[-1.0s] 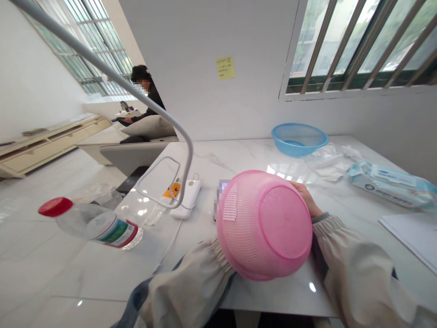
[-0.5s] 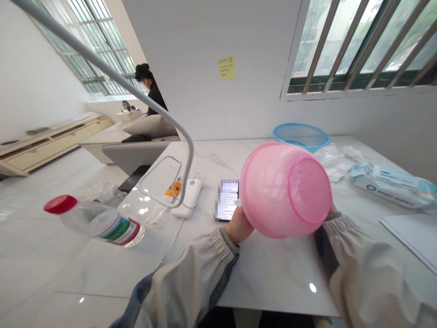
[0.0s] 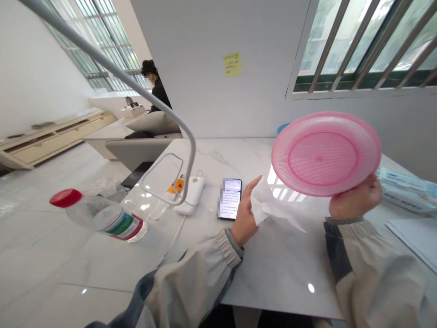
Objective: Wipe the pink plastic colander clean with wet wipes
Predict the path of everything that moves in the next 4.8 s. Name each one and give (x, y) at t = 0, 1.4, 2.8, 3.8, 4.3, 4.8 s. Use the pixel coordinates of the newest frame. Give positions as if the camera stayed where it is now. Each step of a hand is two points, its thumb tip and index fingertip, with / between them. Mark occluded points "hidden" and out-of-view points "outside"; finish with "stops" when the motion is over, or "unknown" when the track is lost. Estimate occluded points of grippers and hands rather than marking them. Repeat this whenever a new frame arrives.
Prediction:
pink plastic colander: hidden (279, 177) hidden (288, 165) (285, 164) (273, 168)
white wet wipe: (272, 203) (249, 183) (238, 181) (268, 200) stops
left hand: (278, 210)/(270, 185) (260, 197)/(258, 177) (248, 189)/(254, 199) (275, 201)/(273, 203) (285, 210)/(283, 204) (276, 205)/(274, 205)

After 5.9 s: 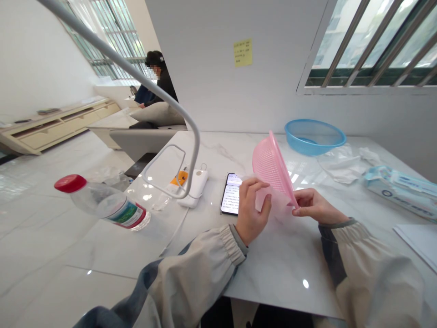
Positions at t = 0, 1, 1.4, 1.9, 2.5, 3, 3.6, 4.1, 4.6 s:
white wet wipe: (272, 199) (275, 199) (275, 202) (277, 205) (281, 208) (277, 203) (280, 205) (283, 202) (274, 194)
left hand: (269, 196)/(269, 187) (274, 197)/(255, 168) (278, 197)/(254, 168) (283, 199)/(262, 170) (285, 203)/(276, 185) (285, 202)/(274, 182) (284, 201)/(286, 195) (281, 197)/(293, 206) (272, 190)/(288, 196)
right hand: (291, 216)/(287, 206) (293, 219)/(288, 212) (295, 221)/(291, 215) (293, 220)/(288, 214) (293, 218)/(287, 211) (294, 214)/(293, 211) (289, 214)/(289, 211) (293, 194)/(296, 193) (289, 200)/(286, 193)

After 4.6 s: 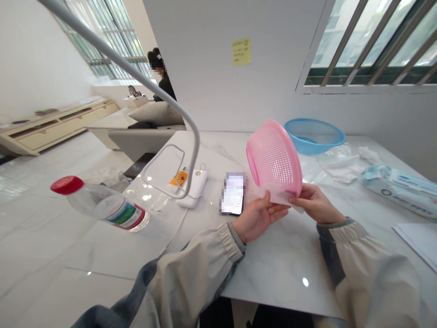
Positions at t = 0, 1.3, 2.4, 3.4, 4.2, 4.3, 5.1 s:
pink plastic colander: (274, 161) (292, 160) (281, 191) (289, 228) (294, 250) (293, 245) (291, 203)
white wet wipe: (273, 194) (243, 187) (239, 180) (253, 187) (267, 196) (264, 193) (246, 190)
left hand: (271, 190)/(287, 195) (272, 194)/(257, 171) (256, 182)/(250, 171) (255, 184)/(264, 182) (265, 191)/(276, 194) (263, 189)/(271, 193) (252, 181)/(256, 179)
right hand: (288, 199)/(285, 192) (328, 172)/(322, 166) (308, 175)/(306, 166) (298, 187)/(295, 180) (291, 194)/(285, 191) (293, 192)/(289, 189) (309, 179)/(307, 176)

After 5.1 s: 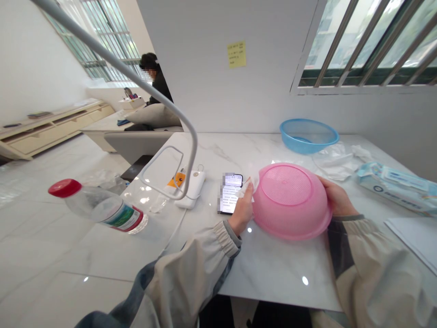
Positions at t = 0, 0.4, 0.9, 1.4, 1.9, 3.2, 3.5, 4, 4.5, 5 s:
pink plastic colander: (292, 200) (292, 182) (289, 176) (297, 183) (292, 178) (285, 164) (276, 162) (283, 160) (278, 161) (273, 162)
white wet wipe: (247, 189) (256, 190) (251, 187) (252, 185) (248, 186) (262, 193) (264, 195) (263, 194) (280, 207) (277, 209)
left hand: (253, 180)/(257, 178) (261, 184)/(262, 178) (255, 182)/(257, 174) (257, 184)/(260, 177) (252, 182)/(253, 172) (262, 180)/(280, 182) (264, 179)/(282, 183) (292, 212)/(287, 191) (294, 212)/(292, 201) unknown
right hand: (309, 176)/(306, 173) (322, 172)/(323, 166) (324, 167)/(318, 159) (338, 172)/(322, 168) (331, 168)/(320, 167) (282, 210)/(278, 204) (279, 206)/(271, 189) (280, 203)/(271, 186) unknown

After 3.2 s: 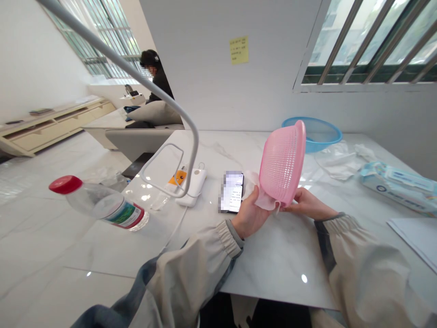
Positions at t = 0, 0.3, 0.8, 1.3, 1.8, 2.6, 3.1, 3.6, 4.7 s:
pink plastic colander: (283, 164) (275, 162) (282, 159) (276, 160) (272, 162) (295, 156) (302, 162) (308, 164) (302, 164)
white wet wipe: (259, 192) (261, 194) (261, 194) (277, 206) (274, 208) (271, 210) (262, 205) (256, 196) (258, 194)
left hand: (259, 180)/(277, 182) (261, 179)/(279, 182) (288, 211)/(284, 190) (291, 211)/(289, 200) unknown
right hand: (280, 209)/(276, 203) (276, 205)/(269, 189) (278, 203)/(269, 185) unknown

